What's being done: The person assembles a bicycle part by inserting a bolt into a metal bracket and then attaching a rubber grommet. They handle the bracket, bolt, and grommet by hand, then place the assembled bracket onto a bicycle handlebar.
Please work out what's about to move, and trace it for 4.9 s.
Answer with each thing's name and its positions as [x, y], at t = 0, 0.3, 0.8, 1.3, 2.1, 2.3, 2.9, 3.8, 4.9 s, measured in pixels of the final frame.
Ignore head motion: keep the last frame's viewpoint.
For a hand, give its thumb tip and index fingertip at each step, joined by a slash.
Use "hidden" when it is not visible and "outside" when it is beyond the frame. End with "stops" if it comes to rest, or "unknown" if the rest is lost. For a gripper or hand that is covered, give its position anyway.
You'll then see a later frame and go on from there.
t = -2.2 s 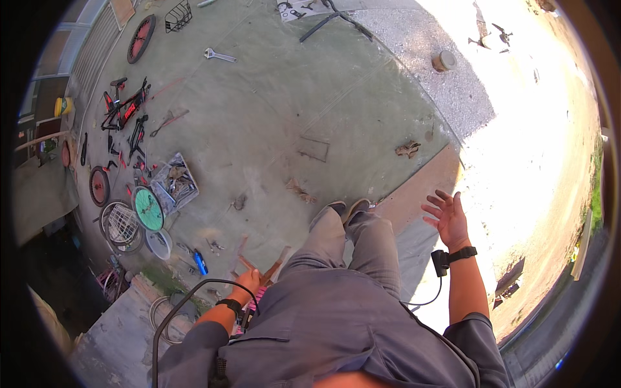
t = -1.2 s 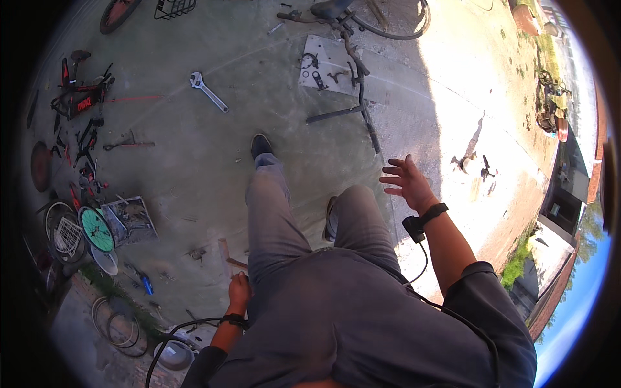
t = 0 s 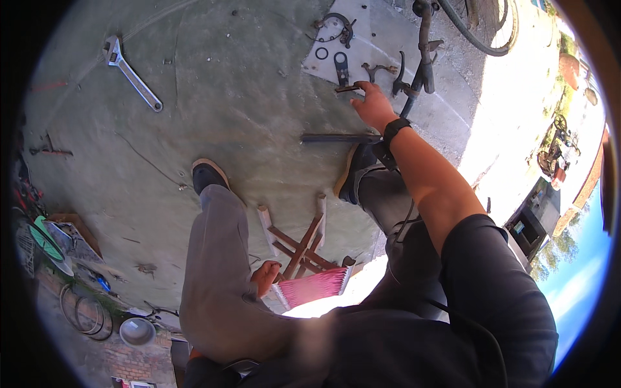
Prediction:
rusty metal bracket with round hole: [343, 74] [344, 74] [344, 72] [427, 245] [364, 304] [367, 302] [391, 293] [393, 299] [405, 272]
left hand: [274, 266]/[279, 266] [260, 262]/[266, 262] [191, 247]/[190, 244] [143, 320]/[103, 263] [329, 269]/[318, 224] [331, 269]/[317, 229] [332, 275]/[319, 242] [306, 279]/[326, 303] [301, 276]/[295, 253]
right hand: [354, 100]/[358, 84] [355, 92]/[353, 81] [347, 76]/[345, 69] [431, 212]/[404, 180] [424, 266]/[365, 219] [394, 280]/[357, 218] [366, 259]/[369, 228] [392, 257]/[404, 166] [388, 248]/[380, 208]

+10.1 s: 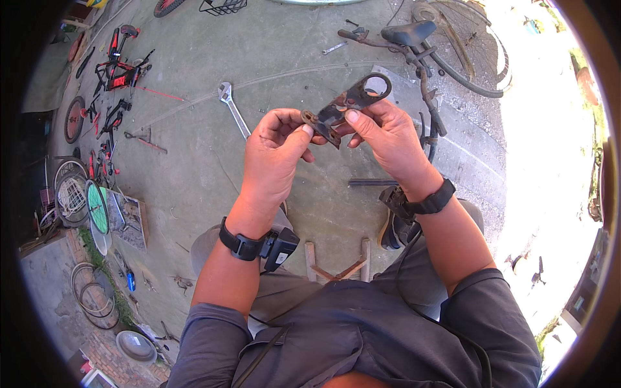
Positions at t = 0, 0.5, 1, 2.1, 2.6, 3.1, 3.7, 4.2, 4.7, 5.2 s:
rusty metal bracket with round hole: [343, 108] [341, 110] [339, 111] [338, 112] [340, 109] [340, 106] [313, 104] [312, 105] [308, 110] [308, 109]
thin rusty metal plate: hidden hidden hidden hidden hidden hidden [451, 53] [458, 45] [471, 58] [472, 60]
left hand: [306, 126]/[305, 118] [306, 133]/[305, 126] [298, 137]/[304, 129] [298, 134]/[307, 130] [306, 127]/[307, 117] [310, 125]/[313, 118] [287, 118]/[290, 114] [286, 118]/[288, 115] stops
right hand: [349, 114]/[339, 104] [348, 114]/[336, 107] [347, 115]/[334, 109] [347, 115]/[333, 111] [350, 110]/[339, 114] [349, 110]/[337, 110] [461, 63]/[448, 50] [473, 66]/[462, 53] [480, 64]/[470, 55] [481, 63]/[468, 53]

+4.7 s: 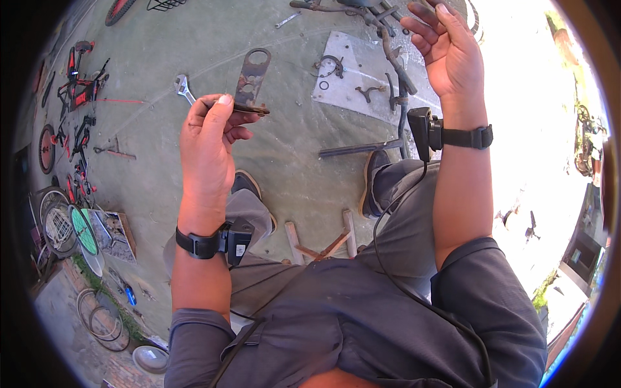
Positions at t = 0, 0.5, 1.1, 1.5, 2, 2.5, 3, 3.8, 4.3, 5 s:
rusty metal bracket with round hole: [249, 85] [250, 84] [222, 113] [231, 131] [244, 128] [254, 121] [263, 125] [268, 130] [260, 128] [260, 105]
small black ring grommet: [323, 85] [323, 85] [323, 85] [323, 85] [320, 84] [270, 93] [281, 107] hidden hidden [263, 76]
thin rusty metal plate: [432, 5] [433, 6] [344, 97] [330, 95] [316, 94] hidden hidden hidden hidden hidden
dark round lock nut: [405, 31] [405, 31] [405, 31] [405, 31] [405, 31] [405, 31] [405, 31] [404, 37] [406, 46] [317, 48]
left hand: [223, 98]/[228, 98] [223, 98]/[227, 98] [228, 136]/[225, 109] [238, 144]/[236, 127] [250, 134]/[247, 125] [254, 121]/[258, 118] [269, 125]/[270, 124] [273, 131]/[274, 130] [265, 129]/[265, 129] [267, 101]/[269, 101]
right hand: [443, 10]/[431, 2] [444, 9]/outside [338, 99]/[344, 97] [328, 97]/[335, 91] [316, 96]/[321, 93] [263, 113]/[266, 110] [342, 64]/[341, 64] [402, 48]/[400, 45] [404, 47]/[403, 48] [349, 35]/[329, 45]

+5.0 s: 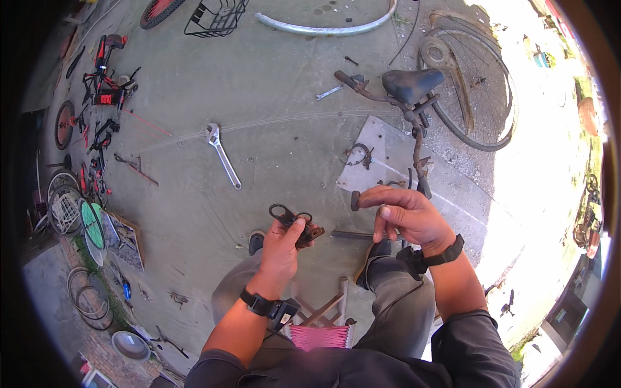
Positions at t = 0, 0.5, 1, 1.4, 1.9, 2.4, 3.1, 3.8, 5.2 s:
rusty metal bracket with round hole: [294, 223] [174, 320] [127, 352] [150, 370] [143, 366] [151, 370] [156, 375] stops
small black ring grommet: [304, 219] [167, 331] [115, 354] [137, 370] [131, 366] [140, 371] [145, 377] stops
dark round lock nut: [355, 201] [235, 214] [89, 223] [221, 66] [174, 143] [189, 165] [206, 166] [206, 163] [216, 156]
left hand: [301, 223]/[303, 220] [175, 320]/[184, 315] [124, 349]/[127, 345] [144, 365]/[148, 362] [139, 362]/[143, 359] [149, 369]/[152, 364] [152, 373]/[156, 369] stops
right hand: [386, 208]/[366, 203] outside/[175, 376] [71, 270]/[82, 238] [187, 85]/[200, 69] [131, 160]/[154, 148] [147, 186]/[171, 172] [162, 190]/[186, 175] [163, 185]/[186, 174] [172, 176]/[196, 160]

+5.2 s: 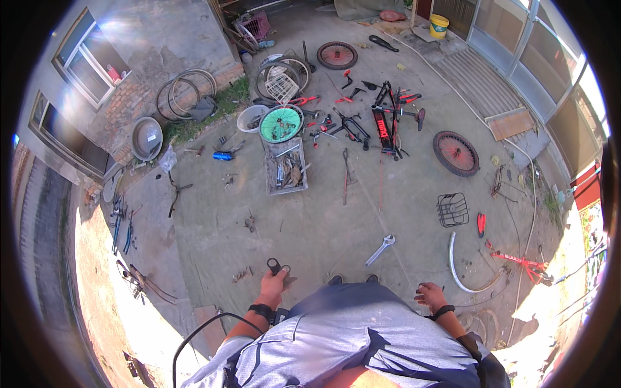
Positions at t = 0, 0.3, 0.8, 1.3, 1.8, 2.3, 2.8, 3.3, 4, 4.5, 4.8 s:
rusty metal bracket with round hole: [277, 269] [277, 268] [277, 268] [277, 267] [265, 269] [260, 267] [277, 261] [344, 250] [409, 206] [438, 196] [444, 209]
small black ring grommet: [285, 269] [285, 268] [286, 268] [286, 267] [273, 267] [268, 265] [285, 260] [351, 250] [413, 210] [440, 202] [444, 215]
dark round lock nut: [419, 288] [419, 288] [419, 289] [420, 287] [414, 283] [410, 272] [424, 280] [457, 297] [457, 314] [467, 288] [459, 301]
left hand: [285, 270]/[284, 269] [285, 270]/[284, 270] [286, 269]/[285, 269] [285, 269]/[285, 269] [271, 267]/[271, 267] [266, 266]/[266, 266] [285, 260]/[284, 260] [351, 250]/[348, 250] [414, 209]/[410, 210] [440, 200]/[438, 201] [446, 214]/[443, 214]
right hand: [420, 287]/[419, 285] [421, 287]/[419, 286] [421, 288]/[419, 286] [421, 288]/[419, 287] [414, 284]/[413, 283] [409, 273]/[409, 273] [424, 281]/[422, 280] [459, 297]/[455, 297] [460, 313]/[456, 314] [470, 288]/[464, 290] [461, 300]/[455, 302]

